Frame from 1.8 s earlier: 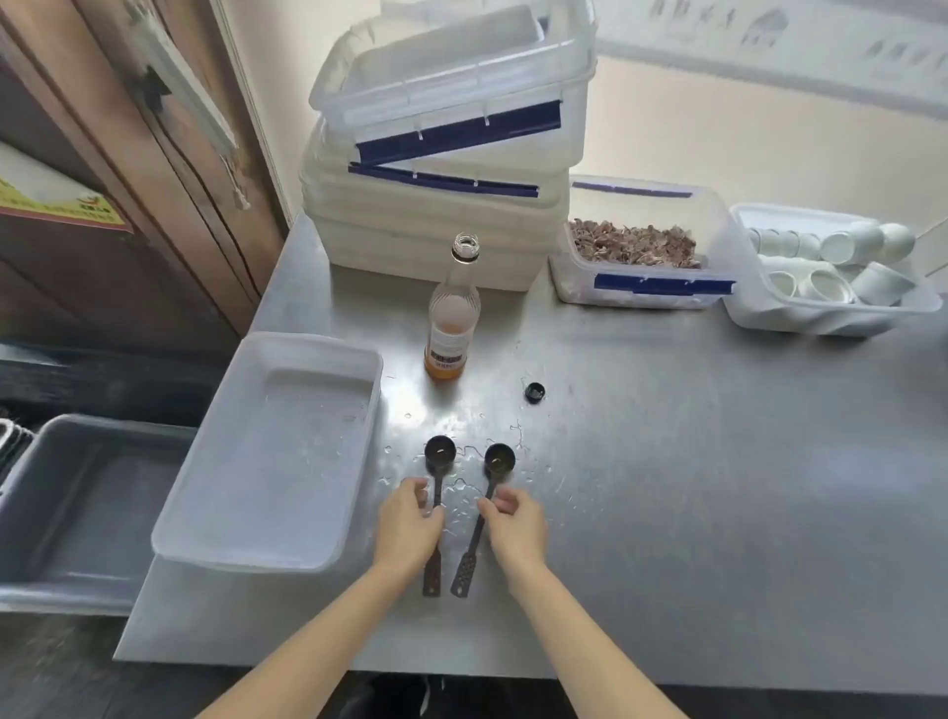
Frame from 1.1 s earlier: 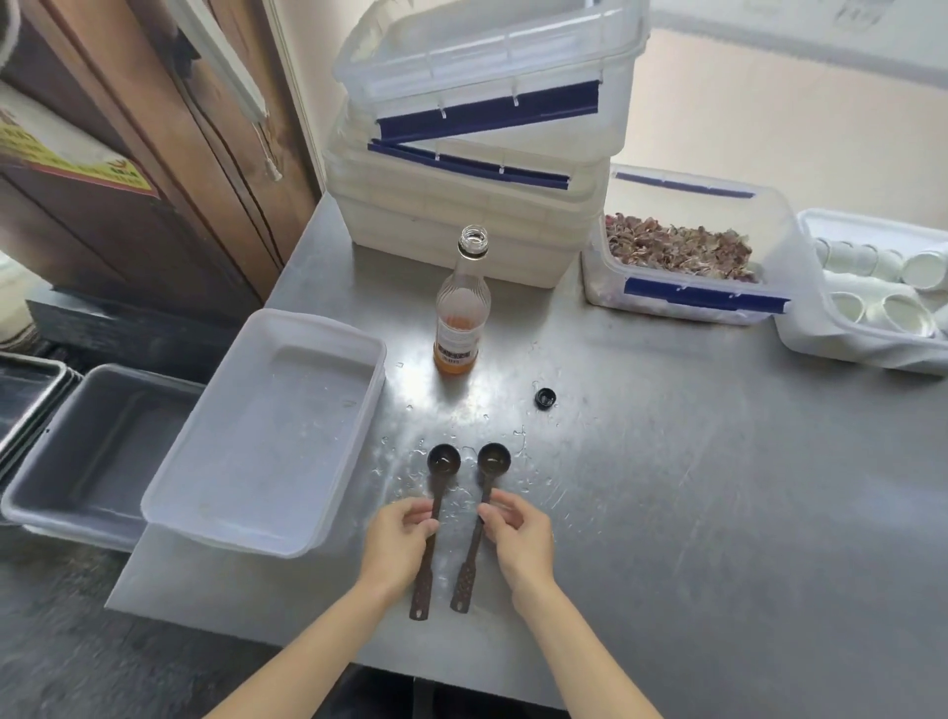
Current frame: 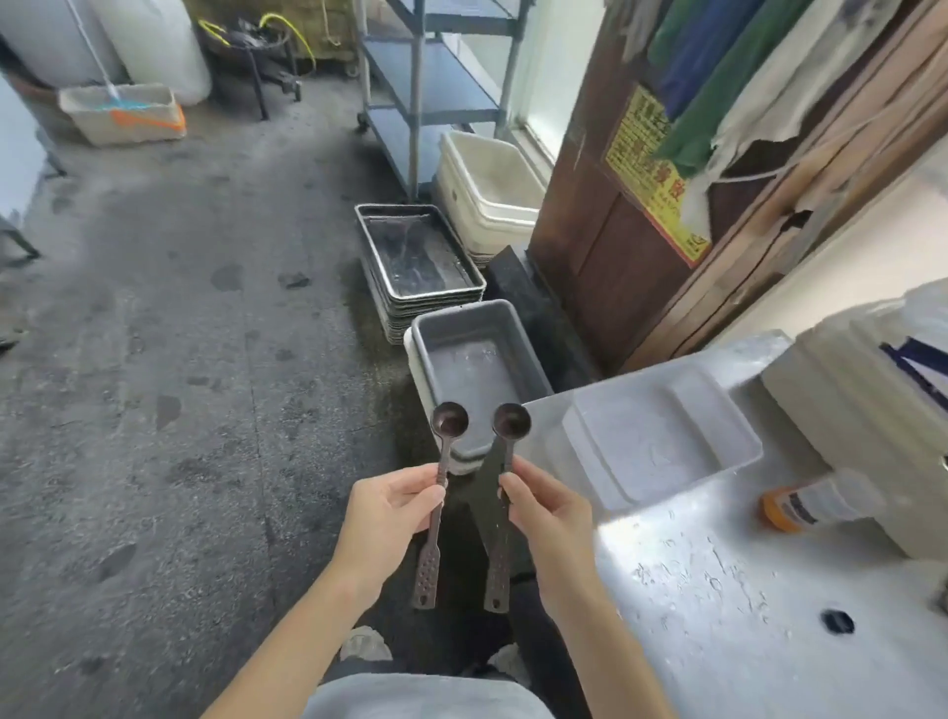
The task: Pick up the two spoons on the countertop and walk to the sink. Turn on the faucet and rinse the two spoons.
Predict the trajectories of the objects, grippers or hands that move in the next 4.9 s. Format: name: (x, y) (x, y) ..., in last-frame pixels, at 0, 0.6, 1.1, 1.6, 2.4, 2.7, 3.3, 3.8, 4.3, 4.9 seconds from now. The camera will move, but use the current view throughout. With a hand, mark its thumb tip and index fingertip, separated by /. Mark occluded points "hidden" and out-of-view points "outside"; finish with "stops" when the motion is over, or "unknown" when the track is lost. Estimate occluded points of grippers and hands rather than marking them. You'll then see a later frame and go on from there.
dark brown long-handled measuring spoon: (438, 503) (33, 558) outside outside hidden hidden outside outside outside outside
dark brown long-handled measuring spoon: (504, 506) (86, 503) outside outside outside outside outside outside outside outside
left hand: (439, 491)/(445, 464) (29, 542)/(13, 518) outside outside unknown
right hand: (503, 475)/(502, 455) (84, 479)/(59, 464) outside outside unknown

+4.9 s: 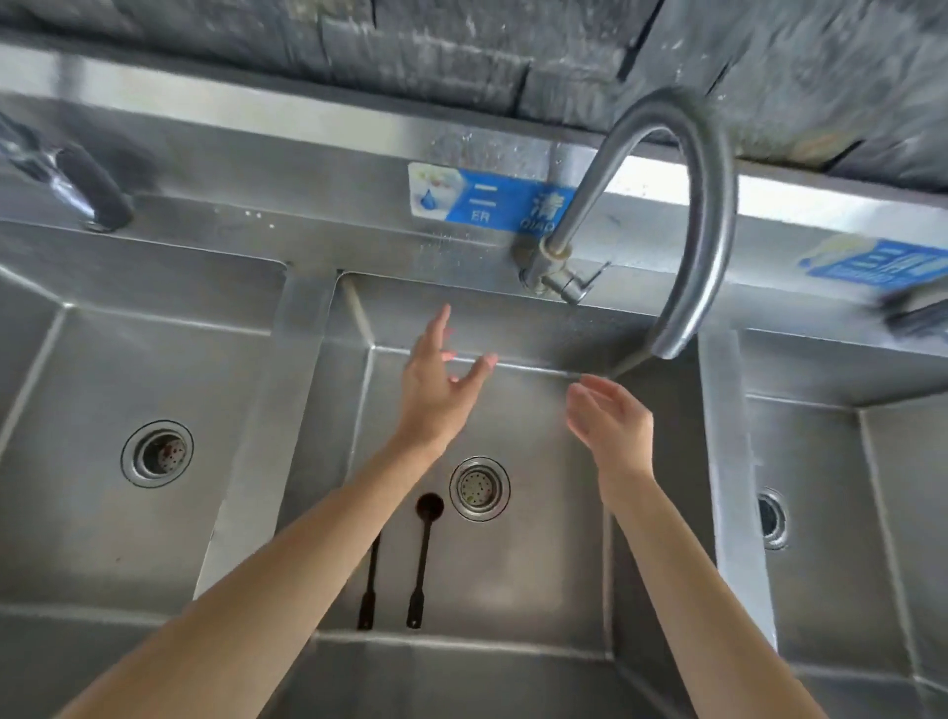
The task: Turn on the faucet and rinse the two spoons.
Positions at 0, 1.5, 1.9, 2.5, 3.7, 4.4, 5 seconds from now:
dark brown long-handled measuring spoon: (422, 560) (422, 560) (422, 560) (422, 560) (430, 551) (494, 497) (500, 474)
left hand: (492, 354)/(445, 306) (555, 262)/(550, 256) (565, 259)/(561, 244) (514, 344)/(493, 301) (427, 561)/(430, 549) (454, 543)/(455, 532) (465, 520)/(466, 510)
right hand: (572, 390)/(577, 382) (570, 274)/(584, 273) unknown

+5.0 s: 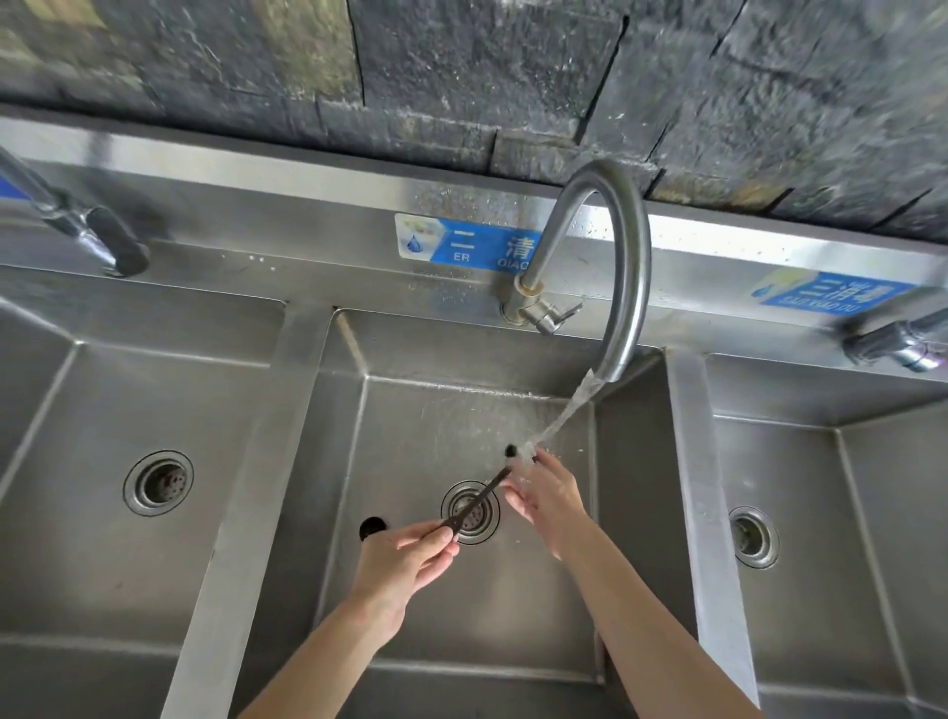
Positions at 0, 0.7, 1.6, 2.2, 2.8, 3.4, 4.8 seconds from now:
dark brown long-handled measuring spoon: (483, 495) (477, 493) (548, 438) (621, 445) (517, 445) (465, 471) (552, 603)
left hand: (450, 539)/(451, 530) (424, 531)/(421, 519) (476, 454)/(474, 441) (537, 438)/(535, 429) (445, 449)/(445, 427) (399, 483)/(405, 484) (525, 650)/(522, 648)
right hand: (509, 466)/(524, 450) (530, 473)/(520, 453) (613, 436)/(611, 410) (698, 451)/(699, 441) (583, 455)/(583, 434) (538, 461)/(535, 449) (589, 564)/(582, 554)

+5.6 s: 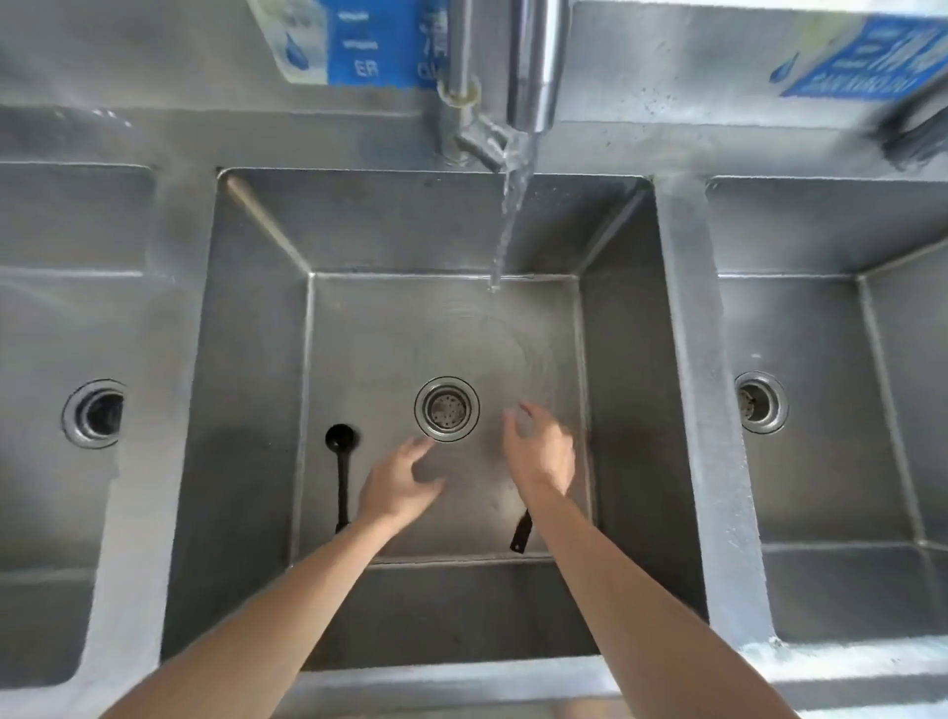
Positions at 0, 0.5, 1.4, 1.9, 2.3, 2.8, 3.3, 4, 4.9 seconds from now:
dark brown long-handled measuring spoon: (342, 491) (342, 491) (368, 454) (413, 373) (423, 357) (418, 350) (470, 311) (573, 283) (454, 299)
left hand: (446, 486)/(430, 442) (347, 478)/(327, 466) (366, 463)/(370, 455) (347, 426)/(354, 415) (346, 402)/(351, 389) (339, 395)/(339, 382) (397, 348)/(397, 335) (483, 294)/(483, 283) (360, 325)/(357, 293)
right hand: (510, 409)/(520, 401) (379, 430)/(381, 431) (427, 406)/(418, 385) (493, 341)/(490, 318) (489, 334)/(506, 333) (478, 328)/(478, 309) (557, 295)/(549, 267) (700, 274)/(706, 256) (548, 334)/(550, 277)

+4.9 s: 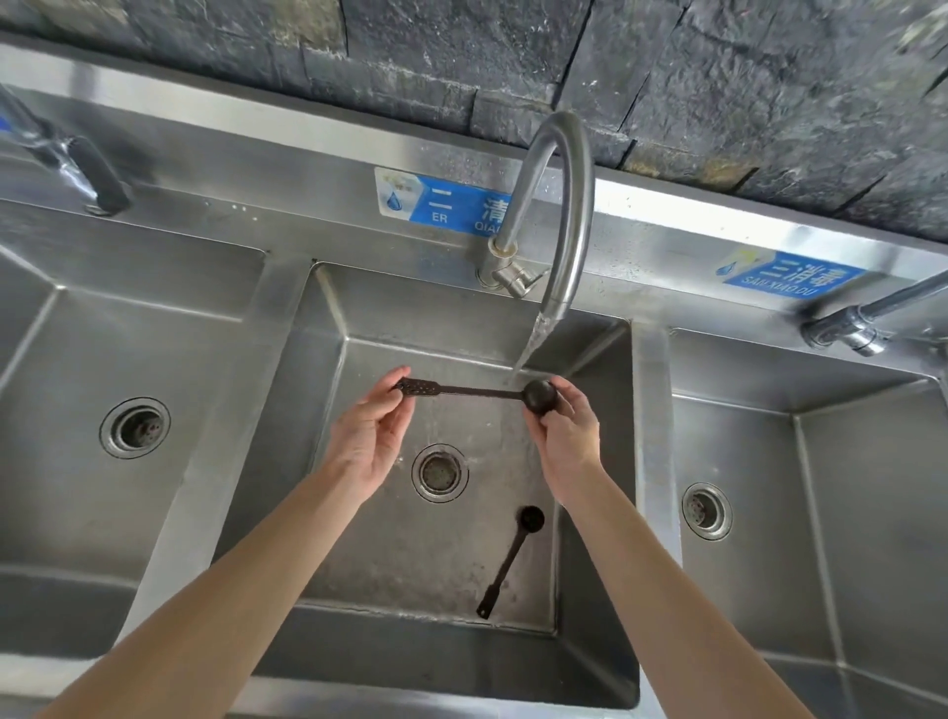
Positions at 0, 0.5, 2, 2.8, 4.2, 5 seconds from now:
dark brown long-handled measuring spoon: (477, 391) (441, 403) (434, 535) (460, 500) (454, 460) (443, 452)
dark brown long-handled measuring spoon: (508, 562) (508, 562) (508, 562) (510, 550) (517, 473) (512, 465)
left hand: (404, 398)/(406, 374) (362, 404)/(365, 395) (405, 577)/(414, 561) (447, 544)/(448, 530) (439, 512)/(441, 494) (424, 499)/(426, 473)
right hand: (541, 427)/(548, 385) (504, 405)/(506, 385) (503, 513)/(498, 518) (509, 547)/(510, 548) (519, 459)/(510, 473) (512, 449)/(503, 457)

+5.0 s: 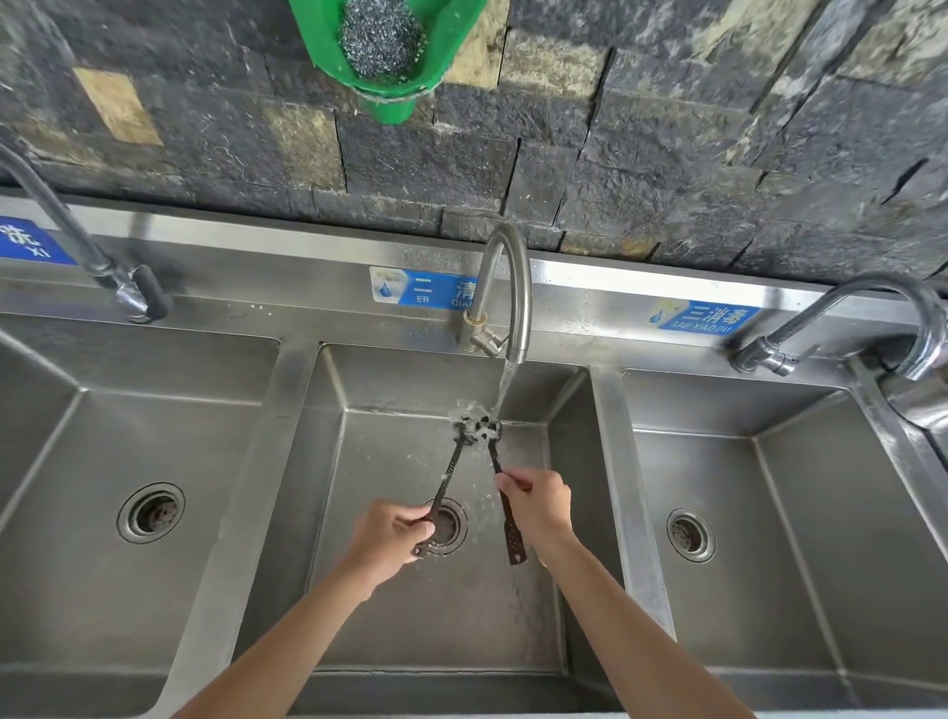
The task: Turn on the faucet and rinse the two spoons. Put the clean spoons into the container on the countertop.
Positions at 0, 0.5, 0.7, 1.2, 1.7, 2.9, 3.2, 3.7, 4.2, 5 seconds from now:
dark brown long-handled measuring spoon: (443, 488) (427, 486) (429, 493) (450, 480) (436, 516) (731, 532) (679, 552) (648, 574) (648, 575) (732, 571)
dark brown long-handled measuring spoon: (502, 492) (508, 484) (512, 479) (530, 529) (525, 545) (770, 563) (711, 581) (663, 589) (663, 588) (751, 585)
left hand: (431, 529)/(430, 509) (420, 530)/(418, 511) (422, 536)/(420, 515) (425, 508)/(433, 501) (424, 553)/(429, 535) (724, 581)/(722, 564) (678, 591)/(671, 578) (650, 614)/(644, 601) (651, 611)/(645, 599) (686, 464)/(664, 441)
right hand: (501, 479)/(494, 487) (513, 491)/(515, 509) (522, 482)/(521, 495) (530, 517)/(533, 512) (527, 534)/(521, 540) (756, 563)/(760, 556) (711, 585)/(707, 581) (667, 593)/(665, 588) (670, 590)/(670, 590) (711, 473)/(710, 447)

